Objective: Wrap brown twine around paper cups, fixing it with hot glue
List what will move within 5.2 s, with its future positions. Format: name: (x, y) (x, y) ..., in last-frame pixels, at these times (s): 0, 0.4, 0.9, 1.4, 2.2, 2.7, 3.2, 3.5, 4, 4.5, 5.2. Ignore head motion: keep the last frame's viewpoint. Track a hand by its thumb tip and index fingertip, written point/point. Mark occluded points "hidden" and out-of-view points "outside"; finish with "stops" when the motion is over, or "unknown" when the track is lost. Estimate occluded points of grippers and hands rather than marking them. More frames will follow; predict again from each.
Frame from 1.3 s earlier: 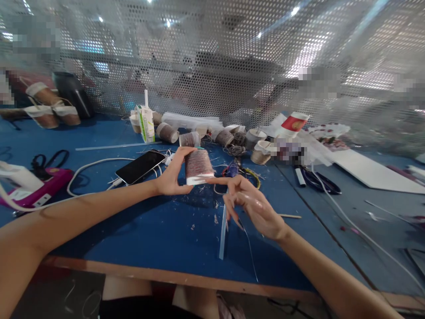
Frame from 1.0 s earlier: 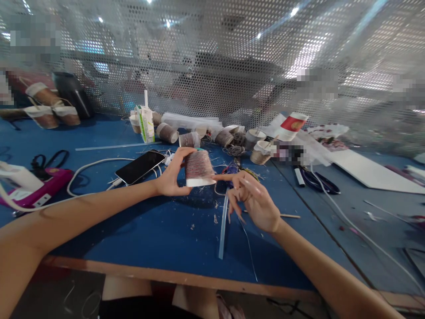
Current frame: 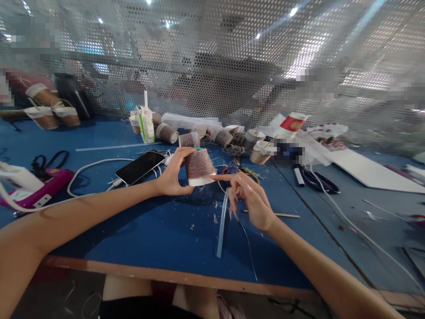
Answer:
twine-wrapped paper cup: (201, 167) (202, 167) (203, 171) (210, 184) (203, 164) (198, 155) (198, 155) (196, 154) (198, 158) (199, 158) (197, 155)
blue hot glue gun: (232, 170) (232, 170) (232, 170) (232, 170) (232, 170) (234, 179) (259, 158) (256, 164) (245, 180) (243, 179) (251, 175)
left hand: (197, 188)/(198, 152) (196, 192)/(193, 151) (193, 197)/(191, 153) (196, 208)/(204, 160) (197, 185)/(185, 151) (197, 172)/(186, 140) (196, 171)/(187, 142) stops
right hand: (240, 179)/(237, 194) (268, 168)/(262, 182) (254, 164)/(249, 181) (214, 205)/(226, 160) (234, 182)/(243, 155) (246, 188)/(244, 179) (243, 163)/(251, 159) (243, 165)/(240, 175) (225, 185)/(234, 194) (228, 188)/(239, 198) (233, 184)/(245, 196)

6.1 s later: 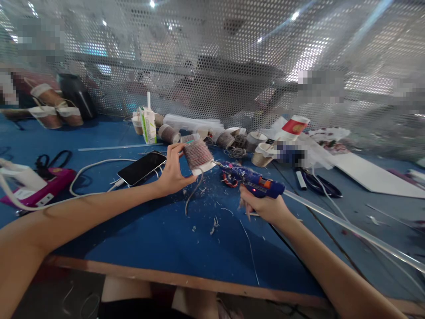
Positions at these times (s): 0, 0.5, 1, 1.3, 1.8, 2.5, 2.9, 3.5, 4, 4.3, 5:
twine-wrapped paper cup: (199, 156) (200, 155) (202, 156) (202, 157) (205, 165) (206, 173) (205, 172) (207, 172) (207, 169) (205, 168) (205, 173)
blue hot glue gun: (255, 180) (249, 175) (239, 188) stops
left hand: (195, 172)/(189, 145) (201, 176)/(189, 145) (202, 176)/(189, 144) (203, 177)/(189, 144) (203, 186)/(199, 151) (199, 188)/(201, 156) (198, 188)/(201, 157) (202, 191)/(203, 157) (200, 190)/(200, 156) (199, 191)/(195, 155) (200, 198)/(196, 157)
right hand: (235, 190)/(247, 200) (235, 183)/(241, 187) (241, 191)/(244, 169) (221, 194)/(223, 191) (237, 174)/(250, 180) (256, 178)/(254, 179) (251, 181)/(247, 193) (262, 180)/(259, 195) (253, 180)/(252, 200) (262, 171)/(261, 191) (251, 174)/(250, 190)

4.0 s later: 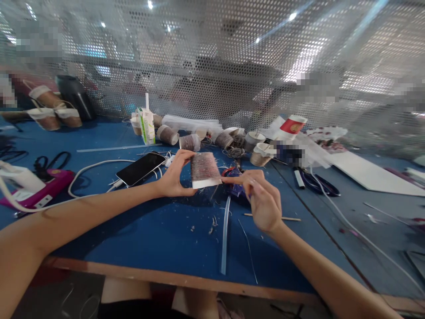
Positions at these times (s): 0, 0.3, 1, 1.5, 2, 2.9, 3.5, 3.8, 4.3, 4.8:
twine-wrapped paper cup: (205, 169) (203, 168) (203, 173) (204, 179) (205, 180) (212, 183) (210, 182) (213, 180) (200, 156) (200, 158)
left hand: (199, 190)/(199, 156) (198, 191)/(194, 155) (198, 197)/(194, 157) (197, 205)/(196, 161) (195, 210)/(201, 162) (202, 206)/(209, 161) (201, 209)/(207, 161) (205, 195)/(209, 163) (199, 176)/(185, 147) (200, 173)/(190, 145)
right hand: (251, 179)/(250, 199) (259, 170)/(258, 190) (248, 174)/(247, 189) (256, 189)/(247, 192) (225, 205)/(235, 171) (210, 199)/(227, 165) (217, 196)/(226, 165) (217, 195)/(235, 160) (237, 185)/(248, 182) (241, 191)/(242, 188)

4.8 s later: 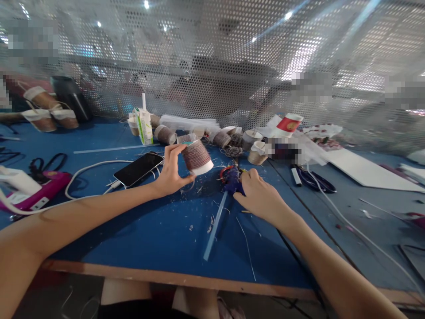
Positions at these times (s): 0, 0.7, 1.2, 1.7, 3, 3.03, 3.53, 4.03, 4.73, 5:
twine-wrapped paper cup: (197, 158) (194, 157) (195, 159) (196, 159) (195, 158) (195, 158) (196, 160) (195, 158) (201, 168) (202, 172)
blue hot glue gun: (233, 182) (248, 171) (229, 189) (230, 188) (247, 179) (247, 179) (236, 176) (220, 186) stops
left hand: (198, 172)/(187, 145) (192, 172)/(185, 143) (193, 172)/(189, 146) (194, 173)/(189, 142) (193, 175)/(186, 144) (193, 175)/(186, 144) (196, 177)/(186, 144) (196, 177)/(183, 143) (200, 186)/(198, 151) (198, 190)/(201, 155)
right hand: (239, 190)/(240, 186) (246, 169)/(235, 183) (220, 192)/(225, 200) (225, 194)/(233, 201) (233, 187)/(241, 191) (234, 187)/(241, 191) (232, 183)/(241, 182) (214, 189)/(229, 188) (217, 182)/(234, 187) (220, 176)/(235, 180)

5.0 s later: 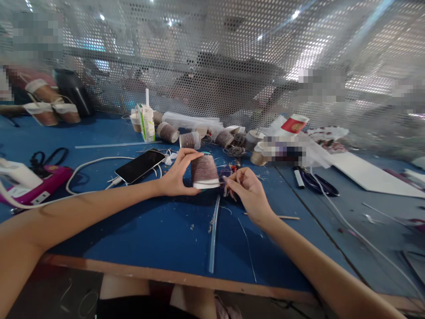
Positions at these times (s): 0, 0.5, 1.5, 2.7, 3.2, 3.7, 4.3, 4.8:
twine-wrapped paper cup: (205, 171) (205, 174) (207, 167) (212, 174) (210, 172) (207, 167) (191, 154) (189, 152)
left hand: (200, 189)/(205, 154) (201, 188)/(207, 157) (201, 185)/(203, 152) (203, 193)/(206, 155) (203, 191)/(206, 155) (201, 184)/(199, 150) (190, 170)/(183, 140) (192, 168)/(184, 142)
right hand: (224, 176)/(239, 180) (240, 186)/(232, 193) (262, 172)/(256, 182) (217, 192)/(230, 161) (222, 195)/(235, 172) (255, 177)/(254, 185) (239, 143)/(247, 137) unknown

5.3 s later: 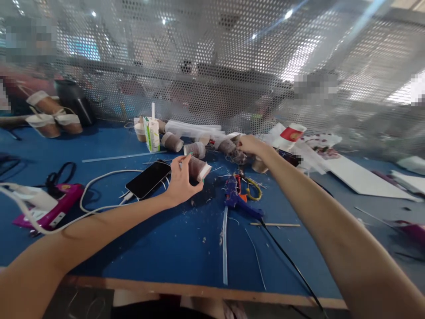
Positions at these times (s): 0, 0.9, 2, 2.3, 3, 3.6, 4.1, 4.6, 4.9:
twine-wrapped paper cup: (198, 169) (203, 172) (203, 172) (203, 172) (203, 172) (203, 172) (203, 168) (203, 163) (203, 161)
blue hot glue gun: (237, 199) (237, 199) (237, 199) (237, 199) (237, 199) (237, 199) (237, 199) (234, 196) (236, 188)
length of brown twine: hidden hidden (239, 127) (216, 112) (234, 128) (196, 160) (199, 202) (194, 207) (194, 207)
left hand: (200, 181)/(193, 155) (237, 144)/(240, 139) (238, 118)/(245, 105) (202, 89)/(209, 75) (240, 122)/(241, 134) (209, 130)/(215, 131) (205, 198)/(227, 201) unknown

